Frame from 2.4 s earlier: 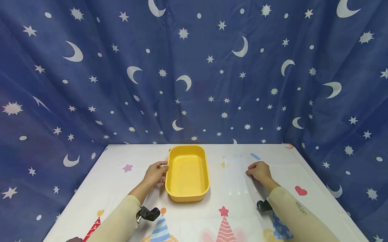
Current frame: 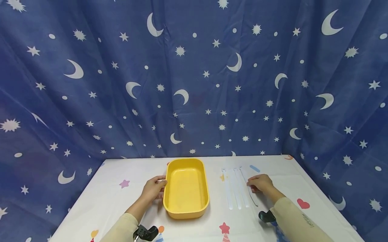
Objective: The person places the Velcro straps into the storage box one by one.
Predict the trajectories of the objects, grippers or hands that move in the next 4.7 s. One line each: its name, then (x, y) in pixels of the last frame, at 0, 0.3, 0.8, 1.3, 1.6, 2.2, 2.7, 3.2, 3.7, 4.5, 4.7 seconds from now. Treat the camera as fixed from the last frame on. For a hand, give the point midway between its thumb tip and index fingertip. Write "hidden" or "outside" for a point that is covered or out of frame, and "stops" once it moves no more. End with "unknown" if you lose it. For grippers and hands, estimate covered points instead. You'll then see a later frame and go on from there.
white Velcro strap: (248, 186) (247, 186) (247, 186) (247, 186) (248, 186) (245, 185) (241, 184) (235, 183) (229, 182) (219, 182) (216, 182)
right hand: (248, 183) (248, 183) (247, 182) (247, 181) (246, 180) (243, 177) (239, 175) (233, 174) (227, 174) (216, 173) (214, 173)

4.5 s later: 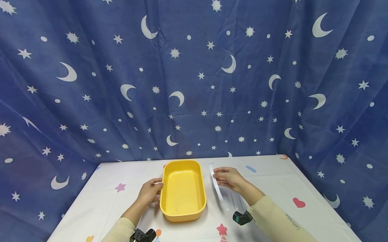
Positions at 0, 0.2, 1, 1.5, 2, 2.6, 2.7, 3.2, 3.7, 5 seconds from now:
white Velcro strap: (215, 183) (213, 183) (201, 184) (195, 187) (188, 189) (182, 191) (181, 191) (177, 194) (175, 195) (171, 195)
right hand: (212, 174) (210, 174) (199, 177) (192, 179) (186, 181) (180, 183) (179, 183) (176, 187) (174, 191) (172, 193)

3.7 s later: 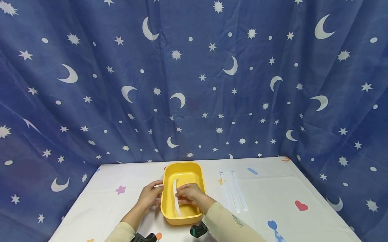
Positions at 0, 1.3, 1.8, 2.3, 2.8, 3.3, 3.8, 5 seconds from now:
right hand: (175, 193) (173, 195) (172, 196) (176, 188) (193, 171) (216, 169) (232, 172) (238, 185)

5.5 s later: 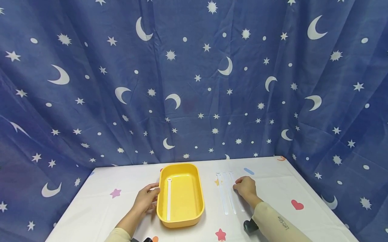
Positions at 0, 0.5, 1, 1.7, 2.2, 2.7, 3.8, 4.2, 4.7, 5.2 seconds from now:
white Velcro strap: (236, 190) (236, 190) (236, 191) (236, 191) (236, 190) (236, 191) (236, 191) (236, 191) (231, 192) (224, 191)
right hand: (235, 186) (236, 186) (235, 186) (236, 186) (235, 184) (235, 183) (236, 180) (235, 180) (229, 180) (223, 180)

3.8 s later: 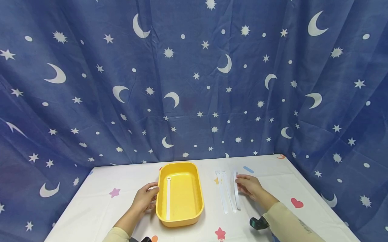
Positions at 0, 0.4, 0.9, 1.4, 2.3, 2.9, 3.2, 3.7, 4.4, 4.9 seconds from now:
white Velcro strap: (236, 190) (235, 190) (230, 191) (223, 190) (216, 191) (206, 189) (201, 189) (194, 188) (187, 188) (180, 191)
right hand: (235, 179) (234, 179) (228, 179) (222, 179) (214, 180) (204, 177) (198, 176) (192, 177) (185, 177) (179, 181)

